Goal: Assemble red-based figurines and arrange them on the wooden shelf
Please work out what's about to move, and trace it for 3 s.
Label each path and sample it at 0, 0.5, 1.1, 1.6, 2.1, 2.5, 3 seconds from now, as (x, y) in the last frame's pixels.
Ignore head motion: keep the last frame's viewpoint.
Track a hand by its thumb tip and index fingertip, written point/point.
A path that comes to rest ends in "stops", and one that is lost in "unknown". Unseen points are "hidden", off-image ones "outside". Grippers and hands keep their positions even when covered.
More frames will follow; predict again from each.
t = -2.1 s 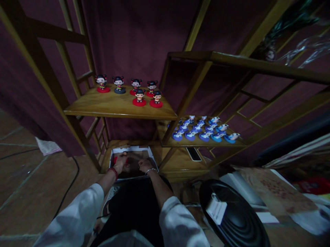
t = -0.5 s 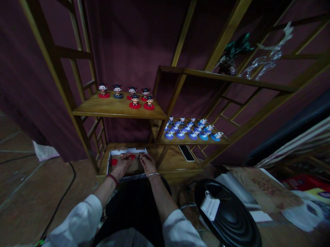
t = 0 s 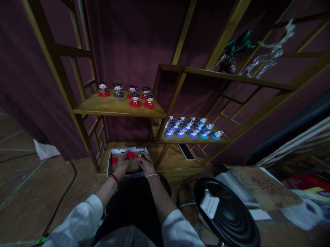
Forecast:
small black-haired figurine: (139, 156) (139, 155) (140, 152) (140, 149) (141, 147) (143, 147) (144, 148)
round red base: (131, 155) (132, 153) (134, 151) (135, 148) (135, 146) (137, 145) (139, 144)
right hand: (139, 158)/(141, 153) (141, 154)/(142, 152) (140, 153)/(142, 149) (140, 150)/(143, 145) (142, 149)/(144, 144) stops

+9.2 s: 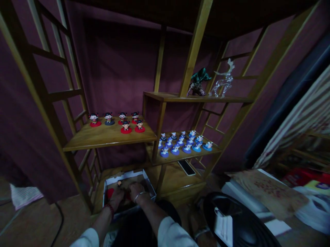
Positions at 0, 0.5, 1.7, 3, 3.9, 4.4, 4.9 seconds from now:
small black-haired figurine: hidden (141, 182) (142, 177) (124, 164) (109, 134) (107, 130) (107, 127)
round red base: hidden (137, 189) (142, 185) (124, 171) (109, 140) (108, 137) (107, 133)
left hand: (128, 181)/(130, 182) (135, 184)/(136, 183) (144, 186)/(142, 177) (127, 180)/(123, 161) (113, 148)/(112, 139) (111, 143)/(110, 140) (112, 137)/(108, 134)
right hand: (131, 193)/(129, 194) (140, 186)/(138, 179) (143, 187)/(143, 171) (124, 176)/(127, 158) (108, 144)/(114, 131) (108, 139)/(112, 126) (124, 134)/(123, 130)

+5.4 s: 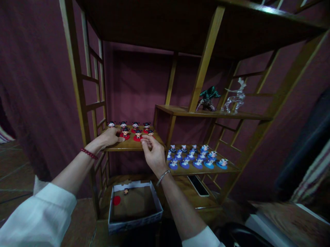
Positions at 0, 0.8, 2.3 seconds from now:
right hand: (143, 141)/(141, 138) (142, 144)/(137, 142) (137, 146)/(136, 141)

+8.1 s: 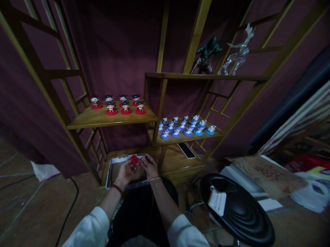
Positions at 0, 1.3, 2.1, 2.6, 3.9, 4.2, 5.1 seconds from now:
small black-haired figurine: (143, 159) (148, 154) (146, 155) (145, 156) (148, 155) (147, 156) (150, 154)
round red base: (135, 160) (141, 155) (140, 155) (139, 157) (141, 155) stops
left hand: (133, 161)/(134, 158) (141, 157)/(140, 154) (140, 157)/(139, 154) (140, 159)/(138, 156) (141, 159)/(139, 156) (142, 159)/(139, 156) (143, 158)/(142, 150)

